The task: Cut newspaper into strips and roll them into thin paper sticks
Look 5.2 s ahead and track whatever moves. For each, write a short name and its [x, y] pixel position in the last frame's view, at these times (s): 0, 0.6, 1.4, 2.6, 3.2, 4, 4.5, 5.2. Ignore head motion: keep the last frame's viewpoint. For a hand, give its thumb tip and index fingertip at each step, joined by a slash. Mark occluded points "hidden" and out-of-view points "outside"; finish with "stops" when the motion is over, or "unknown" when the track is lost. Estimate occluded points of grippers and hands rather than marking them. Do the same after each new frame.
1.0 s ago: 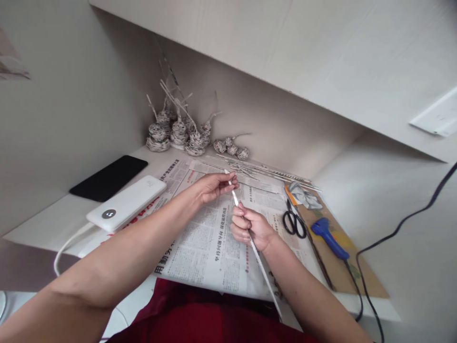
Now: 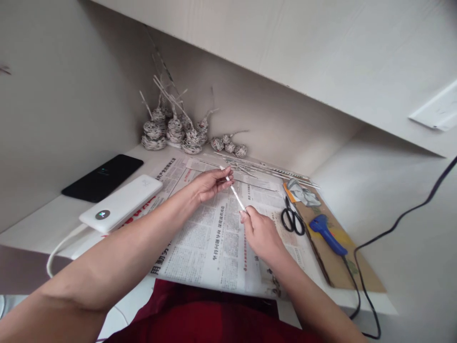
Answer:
thin rolled paper stick: [253, 229] [249, 239] [255, 243] [254, 244] [254, 247] [255, 249] [255, 248] [260, 249]
left hand: [230, 170]/[231, 171] [234, 175]/[235, 176] [238, 180]/[237, 181] [241, 189]/[245, 182] [242, 191]/[243, 185] [244, 191]/[244, 187] [242, 191]/[243, 187] [240, 185]/[242, 184]
right hand: [242, 213]/[246, 223] [237, 202]/[238, 216] [235, 200]/[238, 216] [244, 186]/[241, 188] [248, 190]/[247, 190] [247, 185]/[246, 187] [247, 186]/[247, 190] [246, 207]/[246, 221]

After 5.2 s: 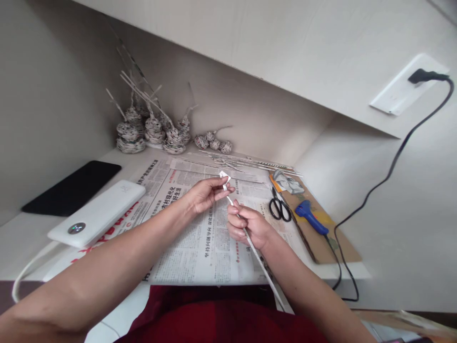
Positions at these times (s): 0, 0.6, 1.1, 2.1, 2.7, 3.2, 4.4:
blue hot glue gun: [308, 214] [308, 214] [308, 214] [308, 202] [270, 202] [264, 206] [261, 208]
left hand: [226, 181]/[227, 180] [226, 179]/[226, 182] [226, 179]/[226, 180] [232, 188]/[234, 185] [238, 191]/[237, 186] stops
right hand: [233, 202]/[234, 215] [228, 197]/[225, 207] [234, 194]/[232, 208] [304, 210]/[301, 210] [267, 219]/[260, 212] [263, 220]/[258, 209] [261, 220]/[260, 213]

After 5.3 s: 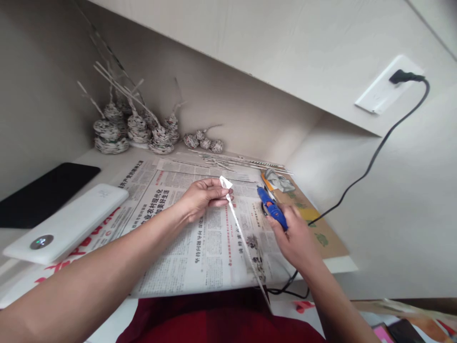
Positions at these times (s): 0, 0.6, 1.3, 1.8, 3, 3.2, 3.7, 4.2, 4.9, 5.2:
blue hot glue gun: [272, 208] [258, 214] [253, 213] [251, 213] [286, 207] [305, 213] [299, 209] [302, 212] stops
right hand: [272, 217]/[272, 206] [258, 228]/[256, 217] [253, 227]/[252, 217] [255, 228]/[254, 219] [283, 216]/[282, 209] [303, 220]/[306, 208] [304, 213]/[307, 205] [232, 219]/[235, 228] [239, 215]/[237, 228] [237, 218]/[237, 228]

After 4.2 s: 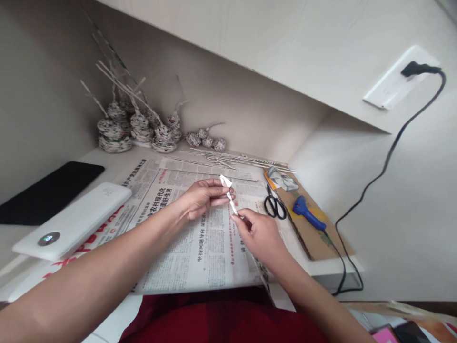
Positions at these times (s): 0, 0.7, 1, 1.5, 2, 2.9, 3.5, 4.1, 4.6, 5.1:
thin rolled paper stick: [250, 245] [252, 247] [253, 245] [250, 246] [248, 246] [247, 243] [247, 243] [247, 237] [277, 185] [252, 159]
left hand: [228, 190]/[229, 186] [230, 191]/[229, 189] [230, 191]/[228, 189] [230, 191]/[227, 188] [229, 189]/[227, 188] [229, 186]/[227, 188] [227, 187]/[226, 187] [192, 158]/[196, 160] [203, 166]/[206, 167] [210, 176]/[208, 181]
right hand: [234, 218]/[237, 227] [241, 214]/[239, 227] [239, 217]/[239, 227] [237, 216]/[237, 229] [237, 215]/[240, 230] [237, 215]/[240, 231] [237, 214]/[234, 227] [257, 253]/[260, 263] [276, 182]/[274, 188] [255, 153]/[251, 157]

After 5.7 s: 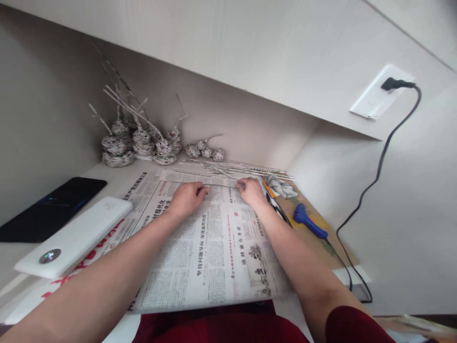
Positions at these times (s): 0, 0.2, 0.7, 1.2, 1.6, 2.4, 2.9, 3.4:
right hand: [238, 186]/[236, 183] [226, 185]/[225, 178] [221, 185]/[220, 186] [275, 185]/[274, 186] [273, 182]/[274, 184] [216, 183]/[215, 185] [224, 170]/[224, 174] unknown

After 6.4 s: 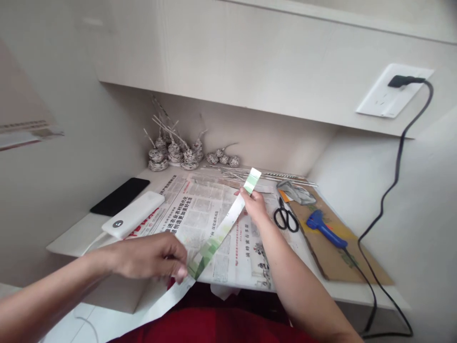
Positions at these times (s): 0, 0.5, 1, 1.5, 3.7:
white and green newspaper strip: [211, 247] [217, 240] [217, 235] [212, 242] [196, 245]
left hand: [194, 264]/[186, 277] [223, 208]/[223, 210] [241, 202]/[240, 197] [236, 204]/[238, 207] [122, 337]/outside

